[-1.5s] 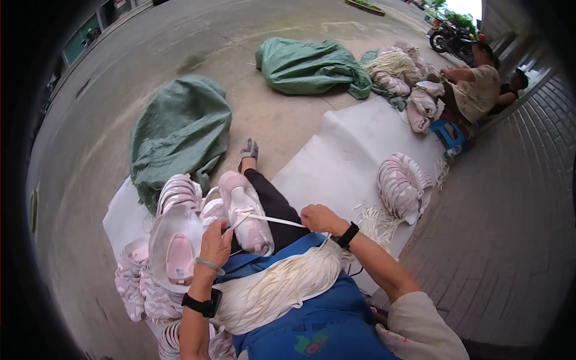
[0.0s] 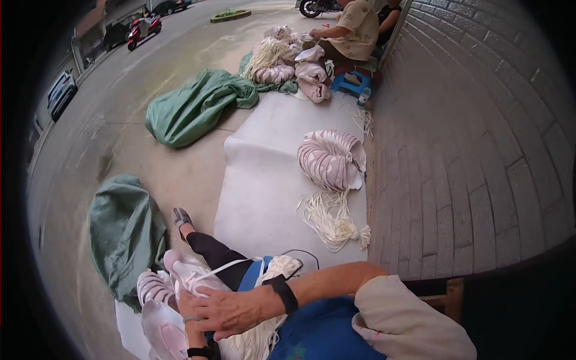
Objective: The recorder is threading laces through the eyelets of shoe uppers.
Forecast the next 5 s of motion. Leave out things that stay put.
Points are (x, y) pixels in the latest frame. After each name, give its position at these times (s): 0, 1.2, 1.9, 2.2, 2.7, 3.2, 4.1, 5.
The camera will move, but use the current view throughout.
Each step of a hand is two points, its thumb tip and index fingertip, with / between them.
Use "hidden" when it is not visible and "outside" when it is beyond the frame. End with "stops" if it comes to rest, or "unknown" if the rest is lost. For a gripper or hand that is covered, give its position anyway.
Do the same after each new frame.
pink and white shoe upper: (193, 277) (191, 294) (197, 282) (196, 283) (195, 284) (195, 284) (187, 277) (185, 290)
white flat shoelace: (205, 274) (193, 294) (198, 283) (195, 285) (195, 284) (199, 285) (191, 280) (187, 290)
left hand: (194, 304)/(189, 299) (186, 334)/(180, 329) (195, 298)/(193, 298) (186, 303)/(188, 306) (182, 316)/(183, 322) (194, 298)/(189, 296) (212, 303)/(211, 300) (195, 322)/(201, 326)
right hand: (218, 339)/(196, 322) (219, 298)/(224, 294) (221, 280)/(223, 278) (226, 282)/(230, 280) (224, 266)/(229, 269) (225, 277)/(233, 282) (201, 291)/(204, 287) (202, 268)/(213, 274)

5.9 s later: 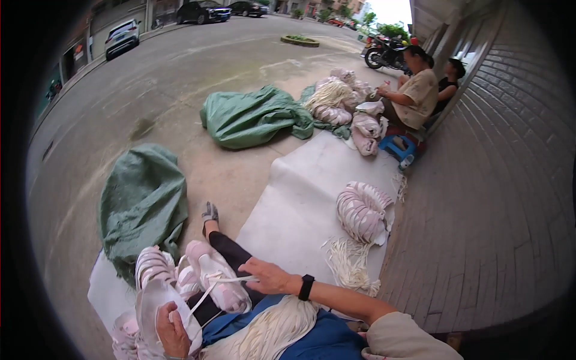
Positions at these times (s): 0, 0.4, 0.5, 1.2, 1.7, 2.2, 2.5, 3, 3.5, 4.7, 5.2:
left hand: (176, 312)/(174, 306) (218, 293)/(208, 288) (218, 294)/(207, 288) (199, 289)/(196, 284) (203, 286)/(203, 293) (198, 290)/(198, 293) (194, 289)/(193, 292) (181, 301)/(184, 305) (202, 286)/(205, 283) (207, 284)/(211, 287) (203, 282)/(204, 284)
right hand: (253, 282)/(245, 269) (238, 295)/(238, 282) (237, 296)/(235, 280) (234, 294)/(232, 280) (248, 287)/(245, 278) (254, 274)/(254, 273) (259, 269)/(252, 264) (260, 291)/(263, 288) (268, 284)/(268, 282) (221, 280)/(222, 278) (279, 240)/(282, 239)

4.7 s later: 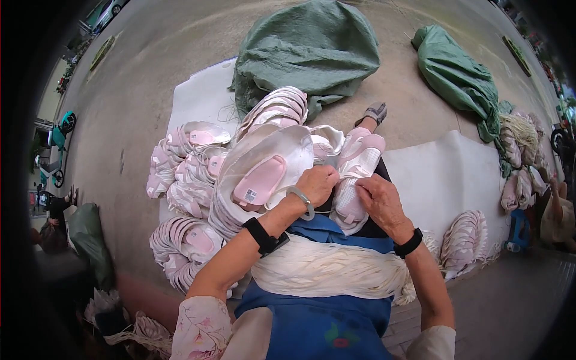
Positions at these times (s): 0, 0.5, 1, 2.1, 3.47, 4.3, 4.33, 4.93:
pink and white shoe upper: (356, 178) (355, 179) (356, 180) (355, 180) (358, 176) (353, 179) (353, 178) (357, 161)
white flat shoelace: (352, 175) (364, 177) (357, 172) (357, 172) (360, 174) (355, 174) (355, 173) (378, 177)
left hand: (339, 176)/(335, 179) (336, 170)/(331, 170) (340, 165)/(338, 168) (340, 180)/(340, 167) (358, 187)/(350, 177) (340, 188)/(339, 170) (340, 188)/(339, 169) (336, 179)/(335, 169)
right hand: (360, 187)/(361, 185) (437, 208)/(436, 209) (377, 185)/(377, 185) (373, 186)/(374, 190) (367, 200)/(374, 195) (364, 198)/(366, 194) (364, 197)/(367, 193) (340, 181)/(341, 178)

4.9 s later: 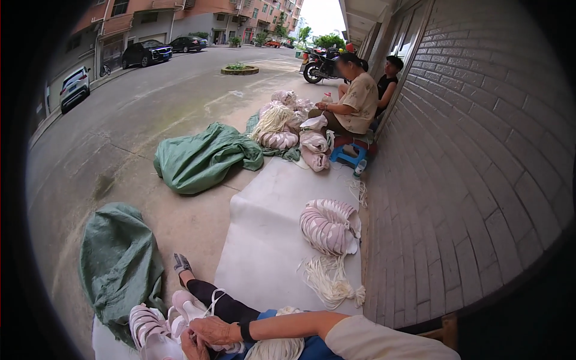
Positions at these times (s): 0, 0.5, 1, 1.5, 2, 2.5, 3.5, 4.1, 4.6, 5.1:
pink and white shoe upper: (192, 313) (189, 314) (195, 314) (197, 321) (204, 322) (201, 323) (204, 321) (199, 316) (206, 326) (203, 323)
white flat shoelace: (211, 304) (207, 306) (204, 315) (207, 316) (227, 311) (201, 320) (207, 320) (206, 317) (216, 337) (211, 327)
left hand: (199, 333)/(194, 328) (192, 335)/(190, 334) (211, 340)/(195, 332) (223, 352)/(209, 339) (229, 341)/(209, 331) (193, 325)/(185, 320) (200, 328)/(193, 325) (204, 339)/(188, 322) (205, 342)/(212, 346) (222, 341)/(231, 342)
right hand: (197, 334)/(197, 331) (194, 332)/(196, 328) (216, 349)/(220, 346) (188, 343)/(186, 339) (301, 239)/(310, 248) (215, 328)/(212, 320) (233, 325)/(233, 323) (219, 335)/(226, 333) outside (227, 330)/(228, 327)

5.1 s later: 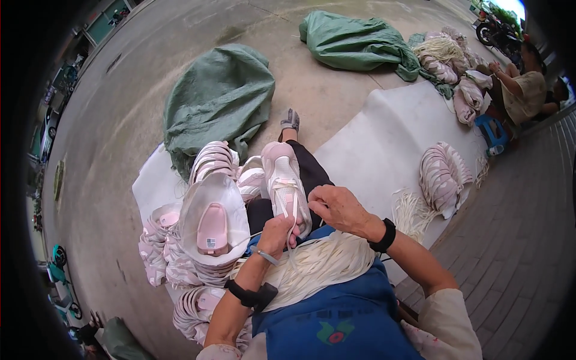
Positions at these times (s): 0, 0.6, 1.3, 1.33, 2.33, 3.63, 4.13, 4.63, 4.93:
pink and white shoe upper: (286, 187) (283, 185) (285, 186) (286, 186) (282, 186) (283, 175) (279, 170) (280, 174) (283, 174)
white flat shoelace: (292, 196) (288, 206) (288, 202) (288, 202) (281, 202) (278, 182) stops
left hand: (292, 217)/(299, 222) (294, 217)/(297, 223) (285, 221)/(285, 229) (286, 221)/(285, 229) (270, 229)/(269, 237) (287, 219)/(274, 189) (276, 220)/(264, 199) (279, 227)/(270, 215) (267, 227)/(265, 234)
right hand: (310, 208)/(313, 205) (294, 187)/(293, 182) (297, 184)/(298, 186) (297, 184)/(299, 187) (302, 176)/(305, 182) (296, 202)/(300, 187) (284, 211)/(289, 191) (286, 214)/(291, 199) (289, 214)/(294, 197)

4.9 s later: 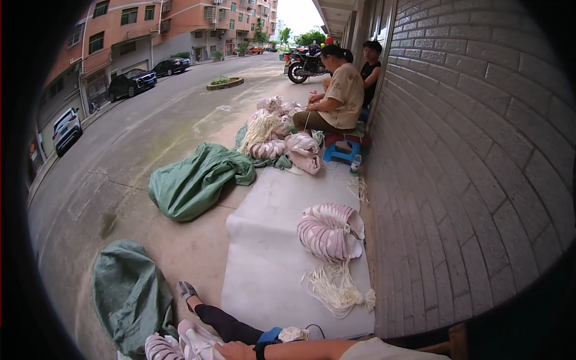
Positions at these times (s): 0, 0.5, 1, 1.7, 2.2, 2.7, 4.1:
pink and white shoe upper: (200, 342) (200, 345) (202, 348) (202, 349) (202, 349) (201, 355) (207, 348)
white flat shoelace: (202, 347) (204, 350) (204, 352) (204, 351) (194, 358) outside (211, 346)
left hand: outside outside outside outside outside outside (210, 354)/(204, 352)
right hand: outside/(222, 351) (228, 359)/(219, 346) (224, 359)/(216, 348) (228, 359)/(219, 348) (236, 337)/(235, 342) outside (228, 348)/(233, 344)

